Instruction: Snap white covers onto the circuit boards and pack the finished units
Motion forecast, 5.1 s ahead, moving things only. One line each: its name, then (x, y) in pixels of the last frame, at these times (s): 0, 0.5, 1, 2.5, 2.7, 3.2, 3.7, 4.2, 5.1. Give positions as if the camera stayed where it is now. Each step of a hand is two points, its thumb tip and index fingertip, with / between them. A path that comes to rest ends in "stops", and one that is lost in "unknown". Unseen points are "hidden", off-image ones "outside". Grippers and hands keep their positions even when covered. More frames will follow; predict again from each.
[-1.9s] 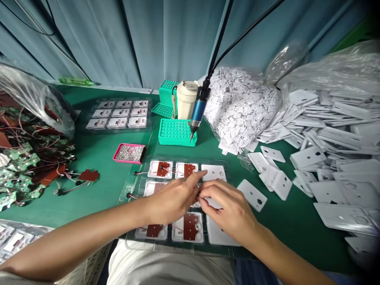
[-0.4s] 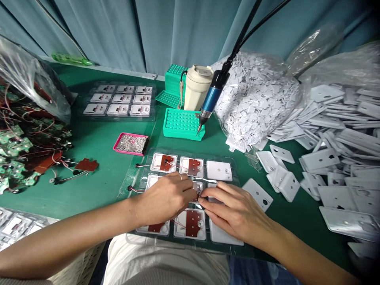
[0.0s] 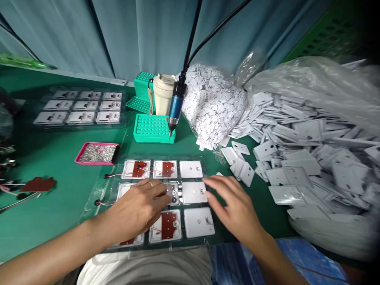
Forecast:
white plastic cover: (211, 187) (193, 189) (164, 193) (166, 188) (166, 188) (162, 195) (168, 193) stops
white housing with brown circuit board: (171, 193) (171, 193) hidden (163, 185) (163, 185) (164, 191) (165, 198) hidden hidden
left hand: (164, 202)/(171, 204) (146, 196)/(153, 184) (148, 202)/(154, 189) (154, 191)/(161, 189) (155, 188)/(161, 186) (156, 193)/(160, 191) (162, 194)/(160, 198) (131, 224)/(142, 214) (168, 216)/(171, 214)
right hand: (210, 194)/(203, 183) (204, 197)/(197, 189) (173, 196)/(166, 195) (181, 192)/(169, 189) (179, 191)/(170, 186) (173, 199)/(172, 200) (173, 193)/(177, 195) (210, 178)/(205, 170) unknown

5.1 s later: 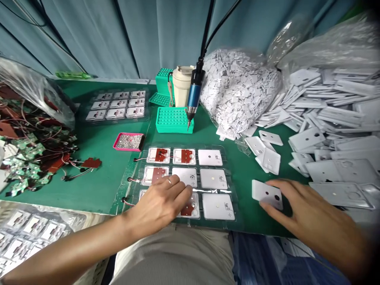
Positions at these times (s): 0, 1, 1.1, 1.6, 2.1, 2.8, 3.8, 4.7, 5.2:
white plastic cover: hidden (263, 189) (263, 190) (263, 189) (263, 190) (186, 205) (188, 199) (186, 207) (186, 207)
white housing with brown circuit board: (189, 206) (189, 206) (189, 206) (189, 206) (189, 206) hidden (192, 195) hidden hidden
left hand: (186, 195)/(189, 195) (193, 216)/(193, 221) (192, 216)/(190, 222) (194, 215)/(187, 220) (190, 222)/(195, 218) (164, 212)/(168, 190) (174, 206)/(182, 201) (167, 206)/(185, 201) (159, 152)/(162, 154)

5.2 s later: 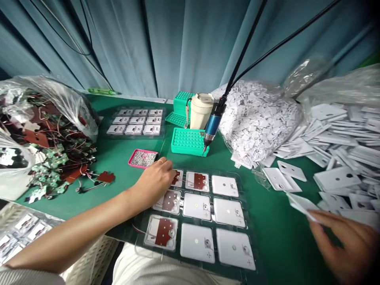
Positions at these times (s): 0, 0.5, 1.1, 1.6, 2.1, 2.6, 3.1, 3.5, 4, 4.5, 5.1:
white plastic cover: hidden hidden (279, 224) (260, 226) (260, 226) (260, 226) (260, 226) (260, 226) (260, 226) (278, 225) (200, 182)
left hand: (172, 174)/(174, 176) (189, 171)/(190, 172) (207, 182)/(208, 180) (202, 184)/(203, 186) (202, 183)/(197, 187) (199, 184)/(198, 188) (197, 186)/(198, 189) (198, 187)/(198, 190) (199, 187)/(199, 190) (195, 189)/(205, 191) (176, 187)/(181, 174)

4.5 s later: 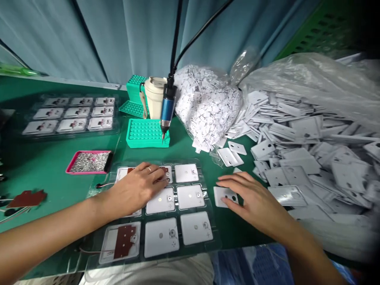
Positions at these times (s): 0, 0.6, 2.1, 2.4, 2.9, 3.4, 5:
white plastic cover: (226, 197) (160, 176) (162, 172) (160, 171) (157, 179) (161, 177) (161, 172)
left hand: (157, 185)/(168, 183) (135, 188)/(139, 173) unknown
right hand: (220, 196)/(211, 184) (170, 181)/(162, 175) (171, 173)/(166, 171) (169, 172)/(165, 169) (166, 181)/(163, 180) (168, 175)/(170, 177) (160, 172)/(164, 172)

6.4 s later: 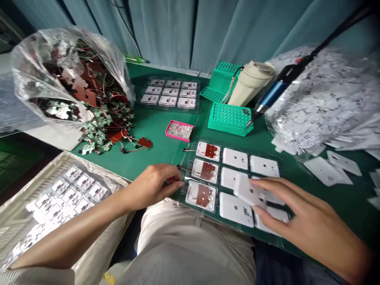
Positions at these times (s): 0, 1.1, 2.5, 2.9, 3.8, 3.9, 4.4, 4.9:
white plastic cover: (250, 192) (256, 205) (246, 208) (248, 207) (218, 203) (208, 198) (195, 197) (207, 191)
white housing with brown circuit board: (201, 196) (201, 196) (201, 196) (201, 196) (201, 196) (201, 196) (204, 192) (207, 188)
left hand: (182, 182)/(181, 183) (215, 206)/(213, 208) (211, 203)/(211, 204) (213, 203)/(209, 207) (192, 201)/(201, 178) (190, 202)/(196, 180) (196, 203)/(198, 191) (197, 187)/(199, 189)
right hand: (258, 205)/(252, 186) (264, 217)/(259, 198) (255, 218)/(249, 199) (256, 218)/(250, 199) (229, 211)/(220, 198) (219, 207)/(211, 195) (208, 202)/(204, 202) (219, 196)/(211, 190)

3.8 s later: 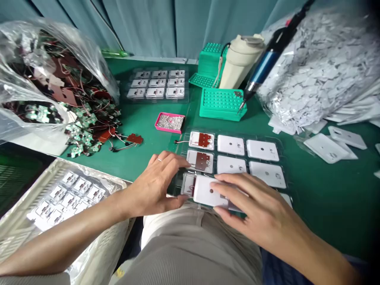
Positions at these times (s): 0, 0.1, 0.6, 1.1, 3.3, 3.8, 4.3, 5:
white plastic cover: (211, 192) (201, 188) (190, 189) (200, 182) stops
white plastic cover: (325, 148) (325, 148) (325, 148) (325, 148) hidden hidden (304, 162) (280, 164)
white housing with brown circuit board: (189, 185) (189, 185) (194, 181) (199, 177) hidden hidden hidden hidden
left hand: (185, 193)/(191, 168) (183, 194)/(187, 171) (189, 195)/(191, 182) (188, 178)/(192, 179) (209, 163)/(205, 166) (209, 162)/(201, 167) (207, 178)/(209, 166) (207, 170)/(201, 173)
right hand: (224, 199)/(214, 186) (213, 196)/(204, 185) (203, 192)/(198, 193) (213, 185)/(203, 179) unknown

